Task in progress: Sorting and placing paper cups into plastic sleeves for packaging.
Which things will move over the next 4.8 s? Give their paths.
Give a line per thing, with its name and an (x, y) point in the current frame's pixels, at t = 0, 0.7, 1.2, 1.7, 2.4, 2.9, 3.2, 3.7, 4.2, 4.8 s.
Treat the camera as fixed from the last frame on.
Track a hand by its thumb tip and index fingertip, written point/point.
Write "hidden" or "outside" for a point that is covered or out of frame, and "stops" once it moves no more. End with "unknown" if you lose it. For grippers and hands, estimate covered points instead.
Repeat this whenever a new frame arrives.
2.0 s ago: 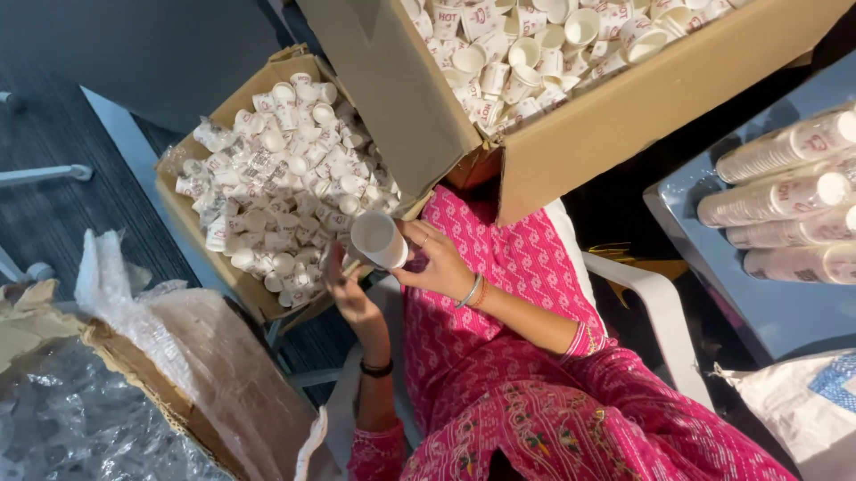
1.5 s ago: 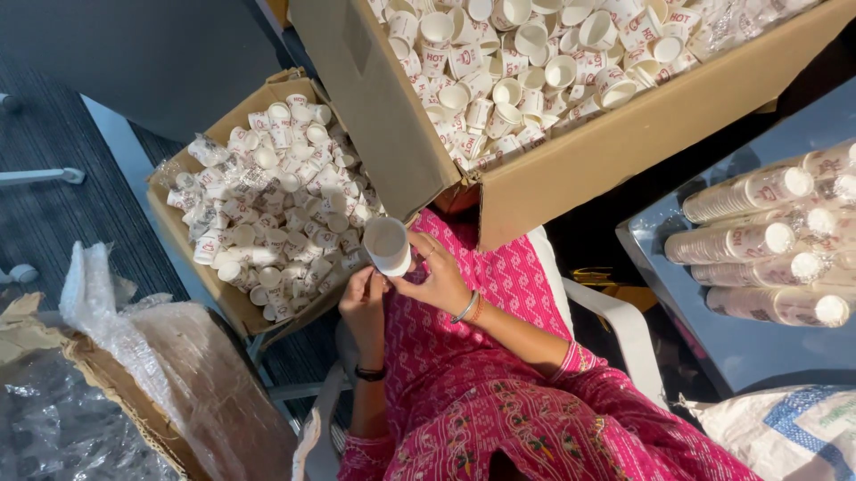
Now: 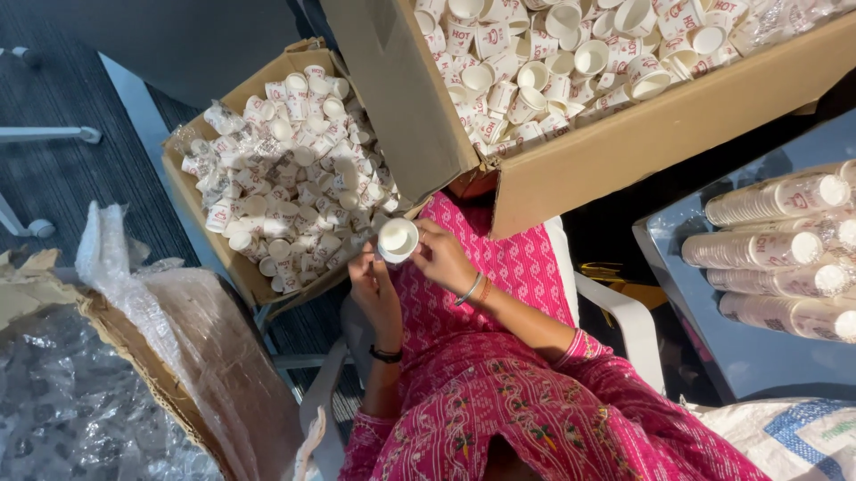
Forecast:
stack of paper cups in a clear plastic sleeve: (399, 243) (400, 237) (399, 240) (404, 244) (449, 326) (461, 334) (462, 333) (554, 310) outside (811, 343)
left hand: (378, 258)/(376, 255) (379, 256)/(378, 253) (370, 256)/(368, 255) (354, 254)/(355, 249) (424, 281)/(417, 286) (430, 293)/(434, 292) (457, 299)/(456, 292) (541, 264)/(545, 248) (587, 288)/(590, 286) (571, 292)/(576, 293)
right hand: (410, 255)/(402, 234) (418, 234)/(407, 223) (419, 234)/(407, 222) (417, 254)/(412, 220) (423, 290)/(427, 274) (432, 288)/(425, 264) (465, 279)/(455, 262) (564, 293)/(595, 274) outside (775, 336)/outside

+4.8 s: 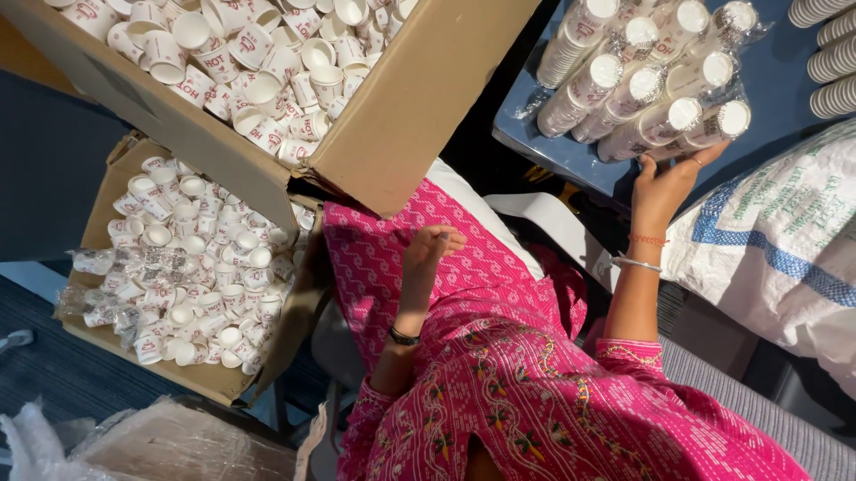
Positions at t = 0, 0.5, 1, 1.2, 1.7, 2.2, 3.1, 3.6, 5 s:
nested stack of white paper cups: hidden hidden hidden hidden hidden hidden (238, 241) (187, 279) (159, 320)
left hand: (443, 234)/(454, 230) (323, 274)/(333, 264) (198, 354)/(197, 346) (251, 333)/(211, 334) (178, 319)/(170, 338) (220, 314)/(199, 339) (219, 303)/(190, 303) (177, 325)/(190, 303) (149, 347)/(124, 345)
right hand: (646, 156)/(734, 136) (614, 169)/(692, 171) (290, 292)/(264, 309) (244, 314)/(205, 312) (224, 199)/(238, 181) (234, 258)/(252, 237) (232, 256)/(227, 247) (197, 293)/(178, 264) (182, 305)/(169, 294)

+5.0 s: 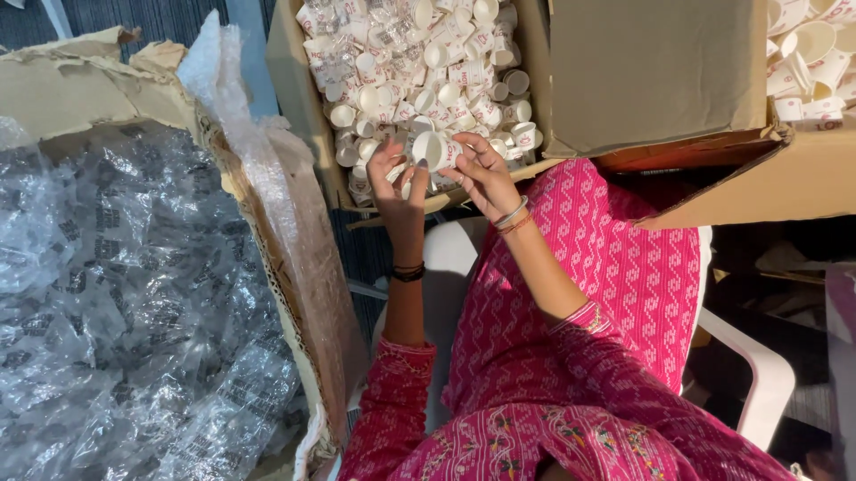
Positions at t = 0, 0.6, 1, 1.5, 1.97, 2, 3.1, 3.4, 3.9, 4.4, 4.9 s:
nested stack of white paper cups: (436, 151) (428, 168) (426, 172) (429, 171) (426, 174) (426, 173) (453, 171) (458, 174) (463, 172) (460, 173) (453, 173)
left hand: (416, 164)/(398, 141) (452, 163)/(426, 149) (446, 169)/(416, 150) (451, 172)/(427, 143) (440, 175)/(417, 150) (438, 177)/(417, 151) (470, 177)/(438, 138) (471, 185)/(448, 159) (477, 185)/(451, 134) (479, 185)/(461, 151) (475, 179)/(454, 138)
right hand: (459, 159)/(455, 138) (434, 174)/(430, 162) (471, 138)/(468, 138) (453, 132)/(444, 140) (466, 148)/(465, 145) (469, 145)/(467, 143) (485, 164)/(473, 160) (482, 178)/(477, 169) (489, 168)/(491, 156) (483, 176)/(484, 170) (483, 164)/(479, 162)

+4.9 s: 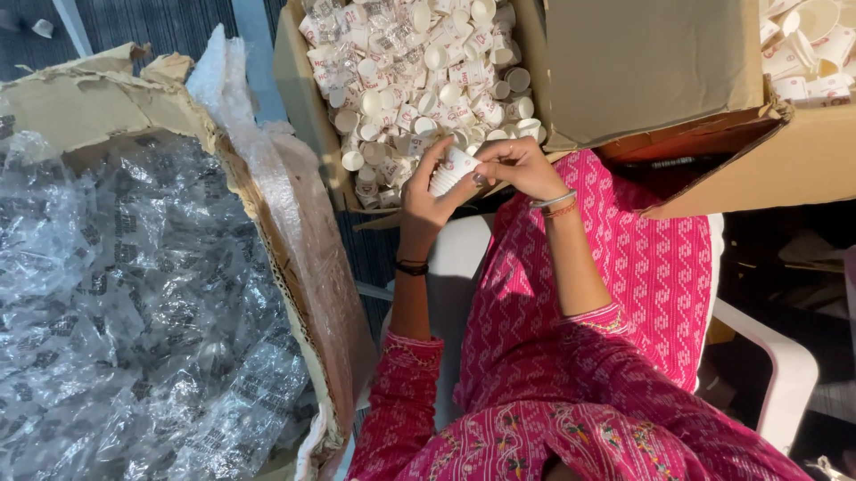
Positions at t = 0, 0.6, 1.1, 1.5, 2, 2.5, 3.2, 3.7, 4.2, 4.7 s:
nested stack of white paper cups: (452, 174) (435, 178) (450, 187) (462, 188) (470, 189) (457, 193) (445, 182) (444, 185) stops
left hand: (473, 179)/(451, 139) (459, 171)/(439, 162) (465, 191)/(441, 155) (477, 195)/(459, 172) (479, 204)/(461, 168) (480, 202)/(457, 155) (463, 184)/(440, 158) (460, 190)/(434, 156) (460, 186)/(441, 164) (462, 191)/(441, 165)
right hand: (482, 164)/(478, 162) (484, 145)/(487, 137) (479, 157)/(476, 146) (477, 174)/(476, 161) (484, 172)/(487, 163) (486, 157)/(484, 146) (490, 160)/(495, 152) (474, 166)/(476, 150) (479, 131)/(469, 132) (469, 89)/(491, 65)

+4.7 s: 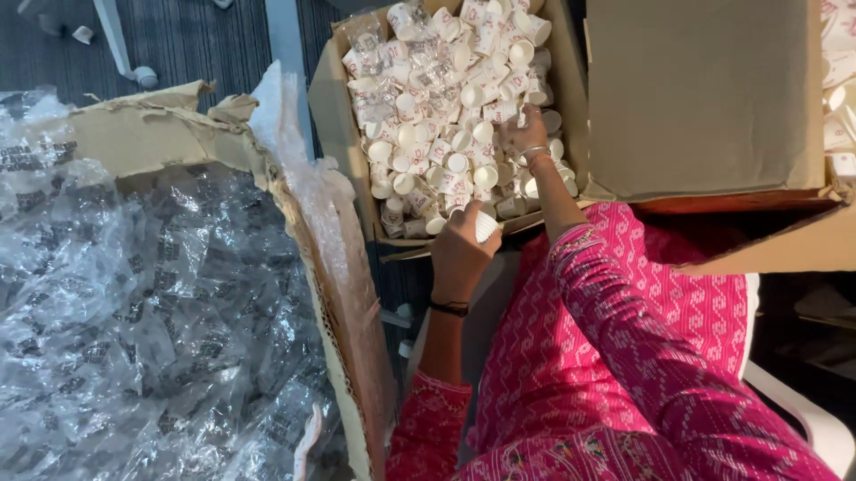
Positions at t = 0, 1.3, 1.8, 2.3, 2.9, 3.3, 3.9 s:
nested stack of white paper cups: (483, 227) (492, 212) (489, 221) (489, 223) (501, 223) (504, 226) (492, 226)
left hand: (499, 230)/(480, 203) (504, 226)/(489, 188) (513, 229)/(484, 199) (512, 231)/(491, 198) (517, 242)/(497, 208) (513, 244)/(497, 212) (513, 235)/(492, 196)
right hand: (501, 121)/(525, 99) (510, 205)/(515, 172) (535, 187)/(540, 172) (533, 192)/(523, 190) (530, 223)/(523, 208) (534, 224)/(516, 212) (544, 197)/(544, 186)

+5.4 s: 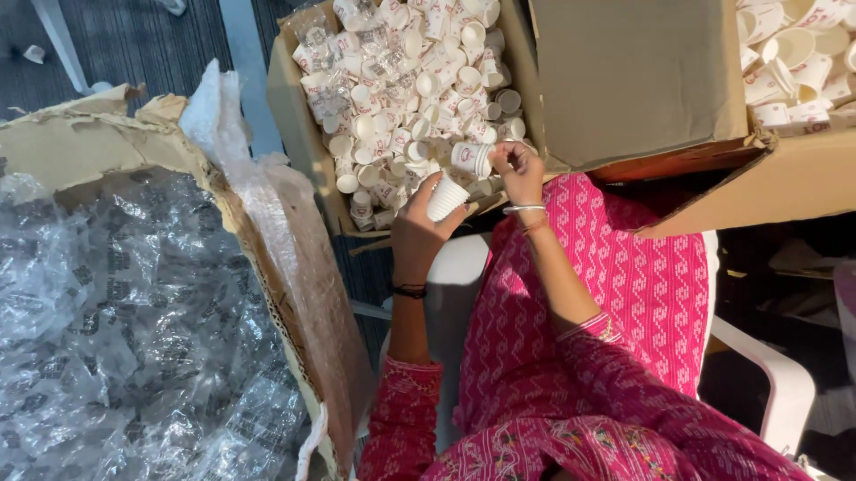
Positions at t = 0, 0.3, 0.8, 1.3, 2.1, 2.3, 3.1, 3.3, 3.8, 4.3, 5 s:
nested stack of white paper cups: (445, 199) (464, 200) (473, 210) (480, 212) (470, 219) (474, 213) (418, 208) (423, 209) (435, 215) (455, 214) (444, 208)
left hand: (464, 206)/(439, 172) (473, 216)/(455, 172) (485, 233)/(477, 183) (487, 242)/(481, 176) (488, 239)/(484, 183) (488, 239)/(476, 168) (439, 203)/(410, 161) (443, 206)/(412, 163) (455, 221)/(437, 172) (468, 243)/(461, 183) (461, 226)/(442, 163)
right hand: (493, 151)/(495, 148) (496, 176)/(492, 164) (501, 189)/(495, 176) (507, 189)/(505, 179) (522, 166)/(518, 157) (496, 182)/(495, 174) (461, 177)/(465, 167) (470, 178)/(476, 172) (499, 174)/(486, 194) (492, 202)/(499, 194) (479, 186)/(478, 192)

